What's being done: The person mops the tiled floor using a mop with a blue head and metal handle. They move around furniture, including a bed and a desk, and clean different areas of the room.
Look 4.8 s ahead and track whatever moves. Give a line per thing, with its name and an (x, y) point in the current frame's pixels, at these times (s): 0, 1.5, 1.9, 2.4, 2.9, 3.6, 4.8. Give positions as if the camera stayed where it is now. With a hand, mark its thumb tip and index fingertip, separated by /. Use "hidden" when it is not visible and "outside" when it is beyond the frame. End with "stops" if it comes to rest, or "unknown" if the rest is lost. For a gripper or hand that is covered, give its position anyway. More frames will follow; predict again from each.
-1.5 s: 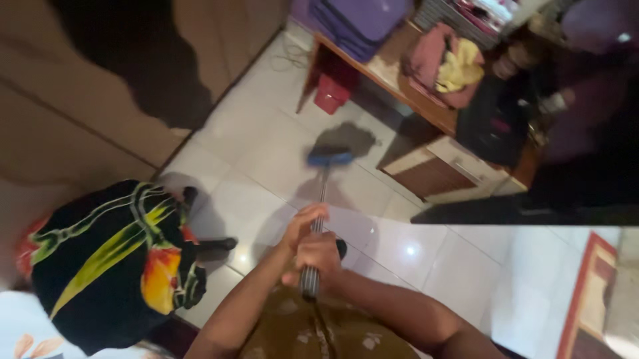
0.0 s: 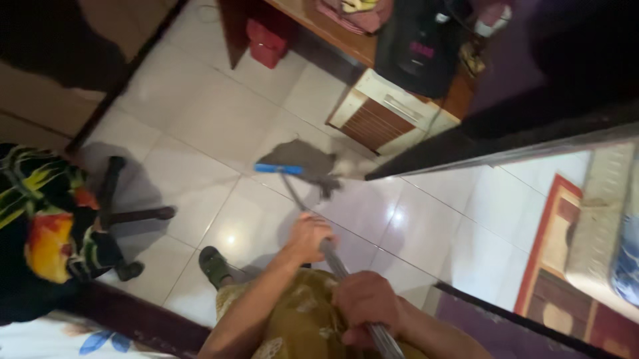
mop with blue head and metal handle: (295, 195) (218, 175) (212, 108) (357, 171) (214, 185) (153, 299) (89, 313)
wheeled chair covered in black floral cloth: (50, 229) (50, 229) (50, 229) (50, 229) (50, 229) (50, 229) (60, 219)
left hand: (325, 248)/(328, 247) (273, 213)/(278, 202) (280, 162)/(280, 151) (389, 223)/(385, 222) (269, 222)/(272, 207) (252, 252)/(248, 249) (83, 309)/(98, 320)
right hand: (340, 334)/(356, 323) (313, 264)/(322, 260) (311, 194)/(320, 189) (427, 265)/(428, 264) (301, 278)/(306, 275) (220, 293)/(229, 277) (131, 207)/(139, 198)

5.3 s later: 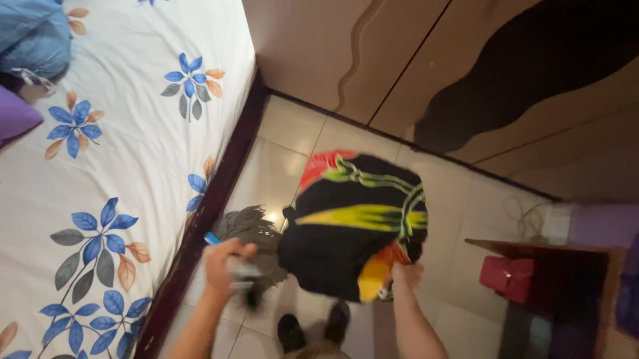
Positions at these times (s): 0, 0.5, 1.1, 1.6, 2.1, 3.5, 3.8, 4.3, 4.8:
mop with blue head and metal handle: (238, 257) (297, 306) (348, 239) (316, 174) (433, 172) (411, 168) (443, 199) (363, 177) (270, 229)
wheeled chair covered in black floral cloth: (354, 224) (421, 233) stops
left hand: (257, 247)/(241, 261) (374, 301)/(360, 321) (398, 286)/(376, 285) (349, 210)/(340, 219) (482, 248)/(456, 246) (456, 247)/(438, 247) (465, 276)/(447, 268) (395, 237)/(381, 239) (341, 251)/(327, 258)
right hand: (397, 240)/(405, 234) outside outside (365, 332)/(395, 319) (520, 331)/(544, 334) (507, 319)/(539, 328) (479, 297)/(503, 315) (386, 346)/(413, 331) outside

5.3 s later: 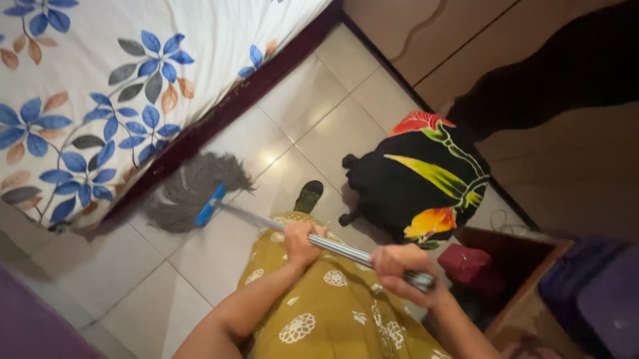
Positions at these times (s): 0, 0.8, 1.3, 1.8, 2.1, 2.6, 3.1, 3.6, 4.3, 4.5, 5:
mop with blue head and metal handle: (255, 217) (184, 293) (107, 330) outside outside outside outside outside outside outside outside
left hand: (326, 229)/(313, 236) (271, 301)/(268, 300) (211, 339)/(202, 344) outside outside (102, 355)/outside outside outside outside outside outside
right hand: (387, 282)/(399, 278) outside outside outside outside outside outside outside outside outside outside

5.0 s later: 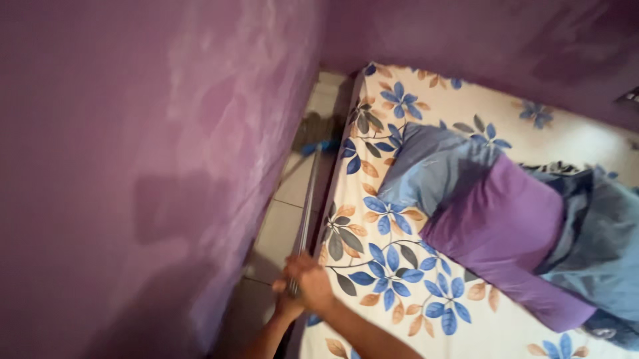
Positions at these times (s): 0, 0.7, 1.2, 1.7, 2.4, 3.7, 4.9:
mop with blue head and metal handle: (310, 194) outside outside outside outside outside outside
left hand: (315, 295)/(305, 285) outside outside outside outside outside outside
right hand: (280, 285)/(291, 272) outside outside outside outside unknown

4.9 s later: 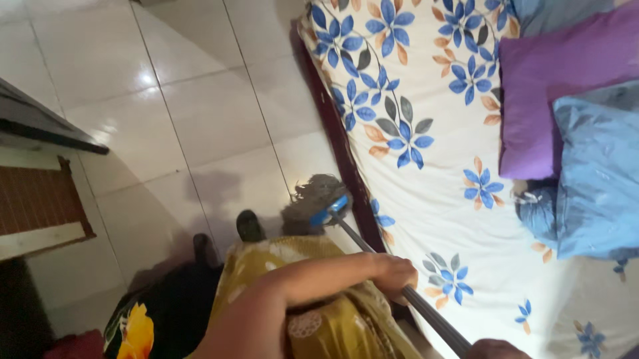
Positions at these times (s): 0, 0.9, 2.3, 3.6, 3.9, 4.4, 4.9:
mop with blue head and metal handle: (356, 238) (266, 149) (252, 223) outside outside (85, 35) outside
black paneled door: (35, 120) (35, 120) (35, 120) outside outside outside outside
left hand: (406, 303)/(397, 293) (339, 200)/(338, 194) (327, 234)/(321, 235) outside outside (191, 13)/(189, 17) (96, 49)/(101, 66)
right hand: (469, 324)/(479, 328) (377, 230)/(383, 232) (393, 290)/(401, 282) (113, 37)/(131, 43) (39, 22)/(52, 16) outside outside

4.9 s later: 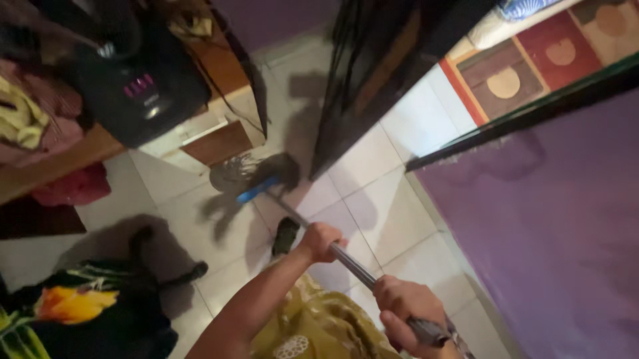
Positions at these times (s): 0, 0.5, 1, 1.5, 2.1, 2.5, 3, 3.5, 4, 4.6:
mop with blue head and metal handle: (290, 210) (316, 128) (308, 80) (322, 125) (319, 92) (308, 117) (312, 153) (361, 273) (413, 185) (391, 167)
black paneled door: (389, 65) (389, 65) (389, 65) (389, 65) (389, 65) (389, 65) (389, 65) (389, 65) (389, 65) outside
left hand: (345, 241)/(333, 243) (357, 172)/(356, 173) (330, 144)/(328, 134) (365, 191)/(365, 184) (343, 169)/(346, 164) (339, 180)/(336, 176) (324, 214)/(323, 204) (403, 343)/(399, 333) (385, 212)/(387, 210) (338, 185)/(343, 171)
right hand: (381, 311)/(399, 320) (404, 180)/(415, 200) (327, 174)/(333, 175) (405, 178)/(407, 191) (349, 182)/(350, 187) (379, 188)/(381, 200) (339, 258)/(349, 264) outside (437, 309)/(429, 311) (426, 293)/(422, 298)

